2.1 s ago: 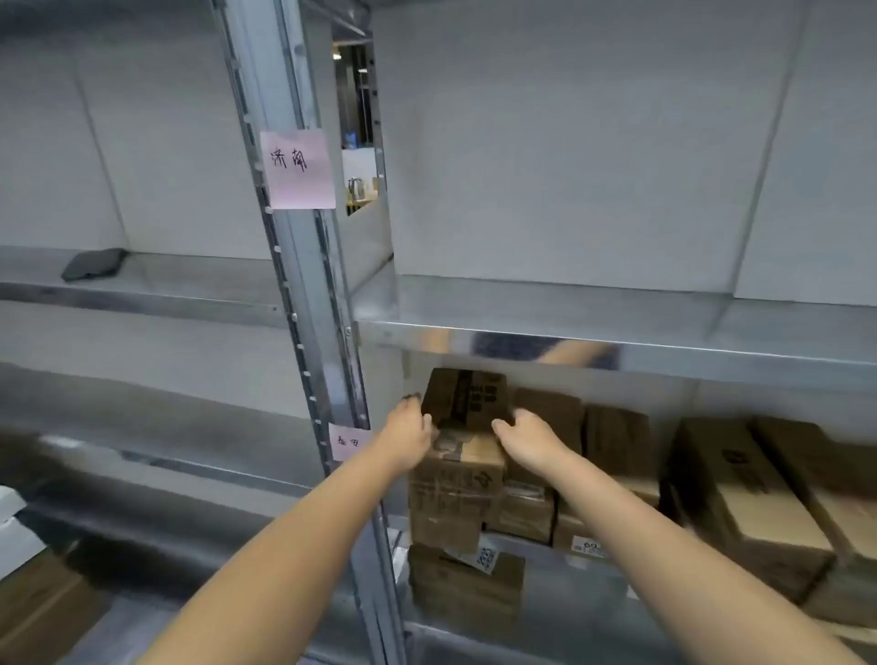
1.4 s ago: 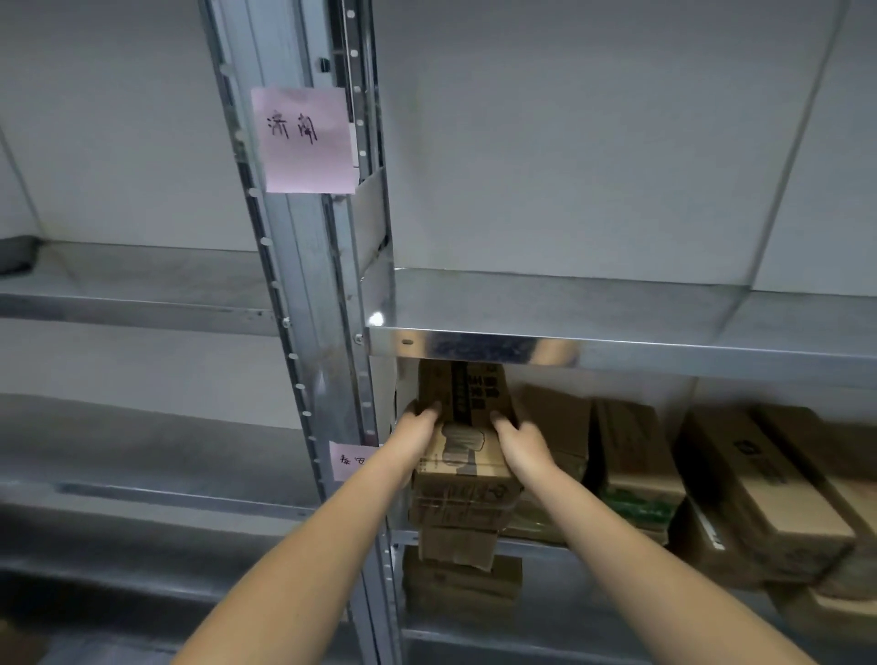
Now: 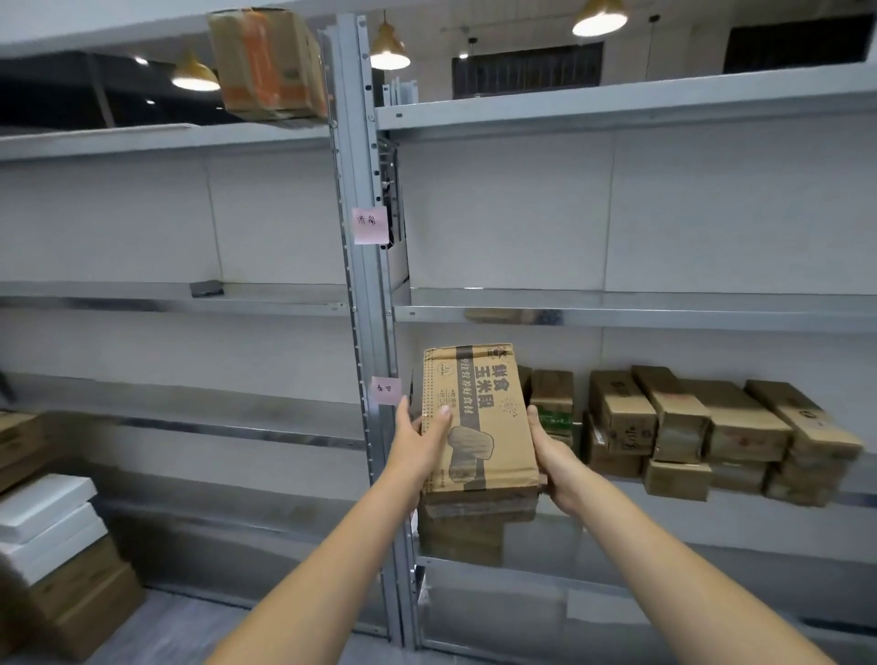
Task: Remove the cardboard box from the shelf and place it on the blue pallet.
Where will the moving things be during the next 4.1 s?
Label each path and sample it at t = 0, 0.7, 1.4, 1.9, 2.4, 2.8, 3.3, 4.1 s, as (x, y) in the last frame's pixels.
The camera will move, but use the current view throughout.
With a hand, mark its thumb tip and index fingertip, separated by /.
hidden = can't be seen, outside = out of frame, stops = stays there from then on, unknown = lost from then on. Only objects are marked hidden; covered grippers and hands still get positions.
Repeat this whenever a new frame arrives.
large printed cardboard box labeled 7786: (477, 428) (473, 461) (493, 429) (509, 428) (485, 433) (459, 419) (527, 462) outside
left hand: (448, 406)/(409, 392) (440, 422)/(431, 430) (459, 408)/(450, 420) (446, 421)/(450, 401) (450, 410)/(460, 417) (435, 404)/(451, 411) (503, 439)/(518, 446) outside
right hand: (525, 408)/(507, 438) (519, 441)/(503, 446) (521, 413)/(514, 442) (524, 421)/(525, 422) (529, 420)/(520, 408) (514, 414)/(508, 399) (587, 468)/(585, 451) outside

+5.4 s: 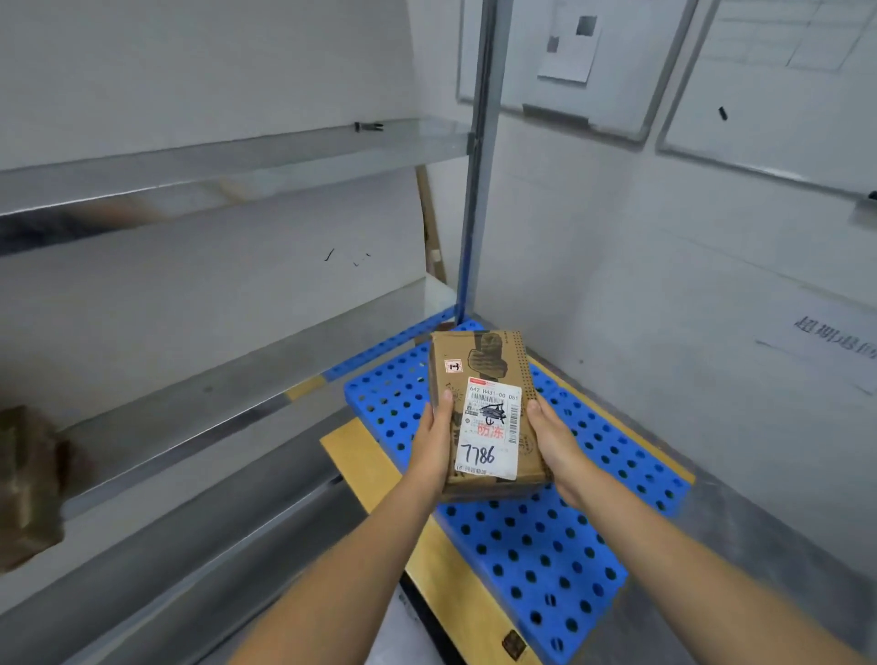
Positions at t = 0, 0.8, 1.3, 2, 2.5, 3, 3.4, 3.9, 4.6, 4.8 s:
large printed cardboard box labeled 7786: (485, 414) (527, 324) (512, 314) (527, 310) (559, 332) hidden hidden hidden hidden hidden
left hand: (452, 390)/(456, 397) (498, 322)/(491, 338) (483, 321)/(487, 333) (479, 318)/(456, 329) (295, 420)/(243, 396) unknown
right hand: (532, 401)/(526, 392) (539, 312)/(526, 314) (520, 307)/(509, 309) (524, 296)/(516, 288) (329, 362)/(317, 349) outside unknown

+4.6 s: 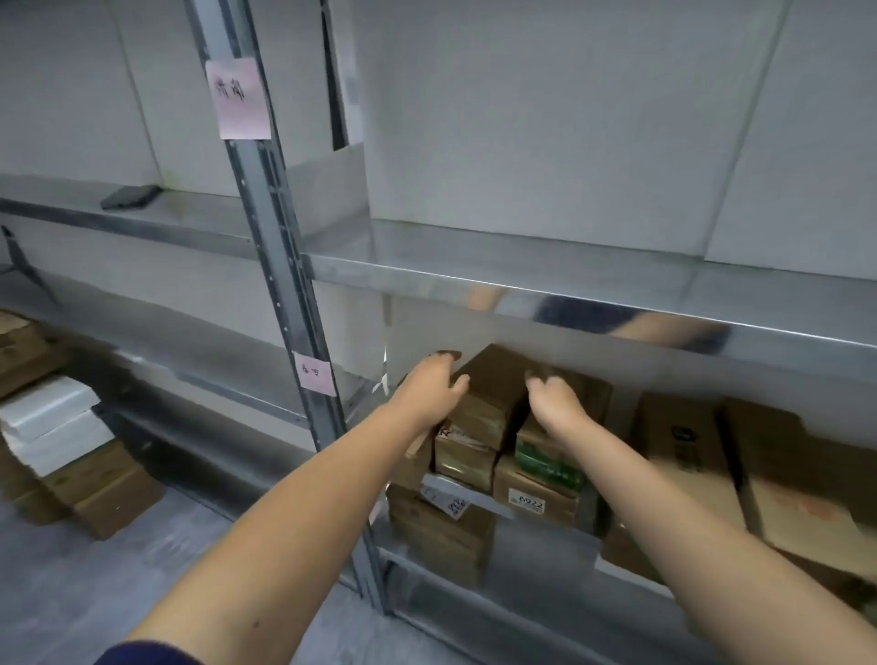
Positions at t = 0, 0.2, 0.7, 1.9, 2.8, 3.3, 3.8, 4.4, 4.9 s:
small cardboard box with white label: (492, 391) (492, 391) (495, 390) (467, 629) outside outside outside outside hidden
left hand: (465, 375)/(455, 353) (461, 364)/(456, 346) (482, 359)/(482, 373) (403, 584)/(427, 607) outside/(431, 633) outside/(379, 592) outside/(441, 588) outside unknown
right hand: (528, 372)/(535, 381) (509, 370)/(528, 379) (514, 365)/(545, 366) (551, 601)/(501, 599) outside outside outside unknown

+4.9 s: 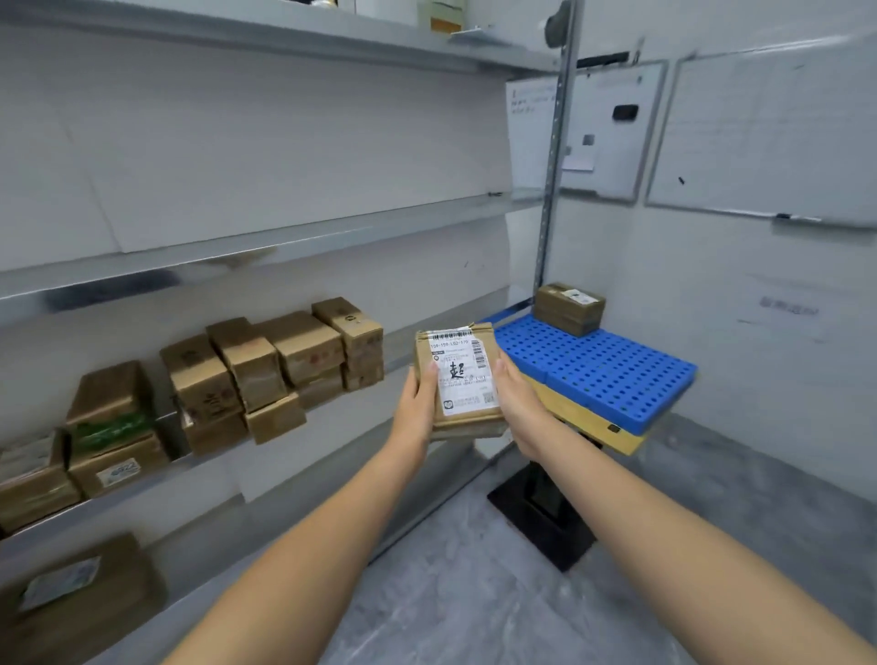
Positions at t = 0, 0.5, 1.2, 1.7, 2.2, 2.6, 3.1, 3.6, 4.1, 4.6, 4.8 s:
small cardboard box with white label: (462, 380) (609, 324) (618, 308) (574, 296) (559, 284) (552, 296) (549, 295) (563, 283) hidden hidden hidden
left hand: (436, 363)/(441, 360) (592, 309)/(583, 310) (602, 297)/(588, 307) (557, 294)/(552, 302) (541, 289)/(535, 298) (535, 303)/(531, 311) (531, 302)/(526, 313) (533, 288)/(511, 288) (482, 311)/(446, 306) (394, 349)/(356, 341) (326, 357)/(285, 352)
right hand: (498, 359)/(491, 346) (635, 313)/(622, 307) (635, 298)/(626, 301) (583, 289)/(573, 295) (562, 281)/(555, 278) (551, 299)/(546, 286) (550, 298)/(551, 281) (535, 283)/(530, 267) (483, 302)/(466, 277) (392, 338)/(371, 332) (321, 340)/(303, 336)

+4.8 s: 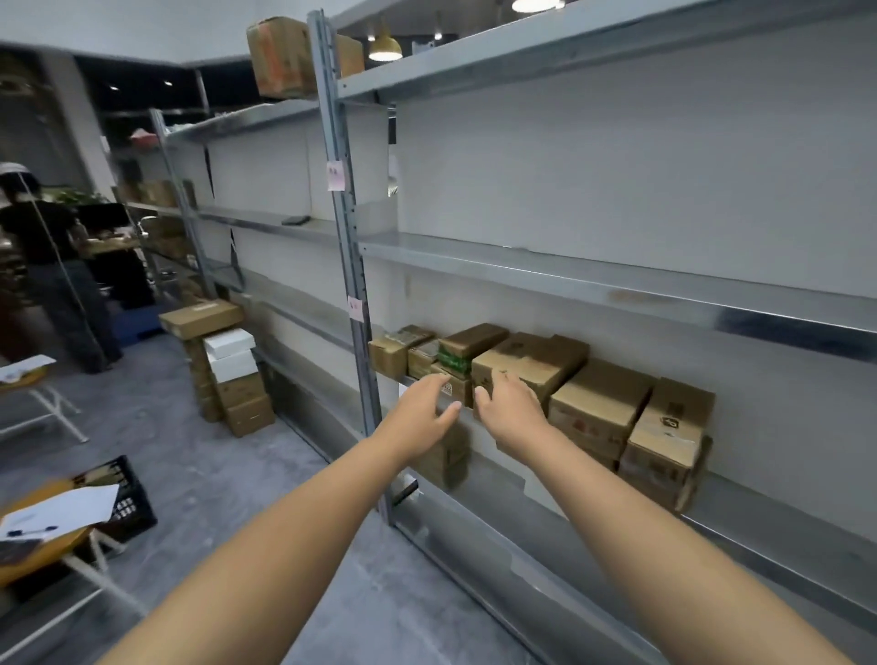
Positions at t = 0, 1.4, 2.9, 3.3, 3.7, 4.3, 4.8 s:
cardboard box with green tape: (470, 346) (475, 356) (370, 367) (325, 342) (317, 350) (370, 410) (540, 626)
left hand: (461, 403)/(448, 373) (470, 331)/(473, 339) (357, 345)/(363, 367) (309, 327)/(328, 333) (300, 328)/(323, 329) (363, 378)/(391, 381) (542, 549)/(589, 558)
right hand: (480, 387)/(494, 376) (486, 331)/(498, 351) (404, 351)/(404, 358) (339, 331)/(344, 355) (346, 345)/(349, 344) (403, 411)/(413, 403) outside/(635, 638)

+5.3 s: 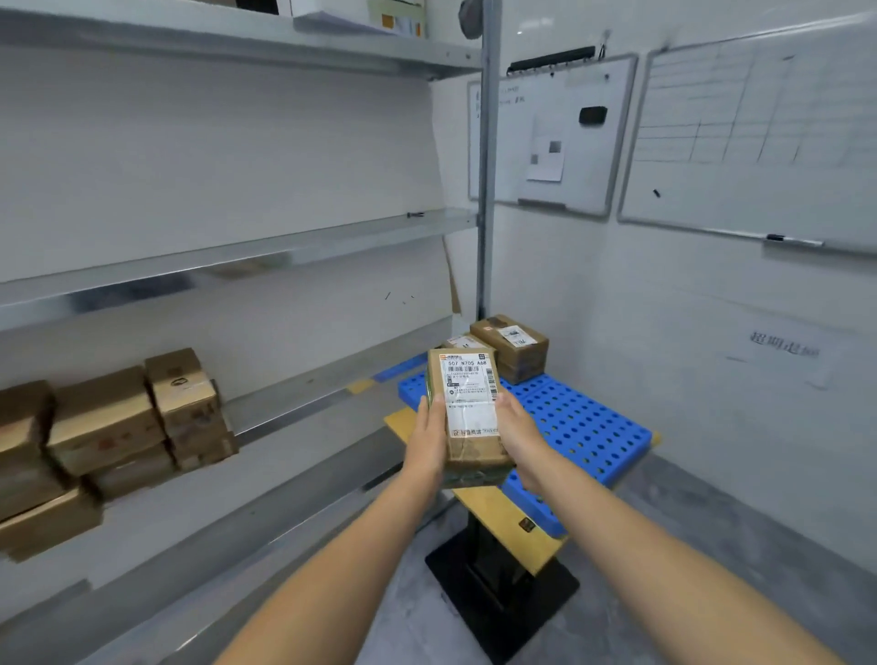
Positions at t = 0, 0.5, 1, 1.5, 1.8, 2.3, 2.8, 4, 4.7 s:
cardboard box with green tape: (467, 415) (521, 386) (540, 358) (568, 360) (565, 366) (562, 368) (574, 363) hidden hidden
left hand: (440, 390)/(444, 391) (497, 366)/(496, 371) (519, 349)/(515, 357) (547, 356)/(537, 368) (545, 367)/(536, 379) (544, 366)/(535, 379) (521, 355)/(501, 356) (99, 515)/(63, 515) outside
right hand: (502, 393)/(481, 392) (545, 372)/(527, 374) (552, 346)/(541, 347) (575, 354)/(562, 359) (569, 360)/(556, 364) (562, 363)/(553, 366) (538, 325)/(536, 332) (85, 477)/(75, 468) outside

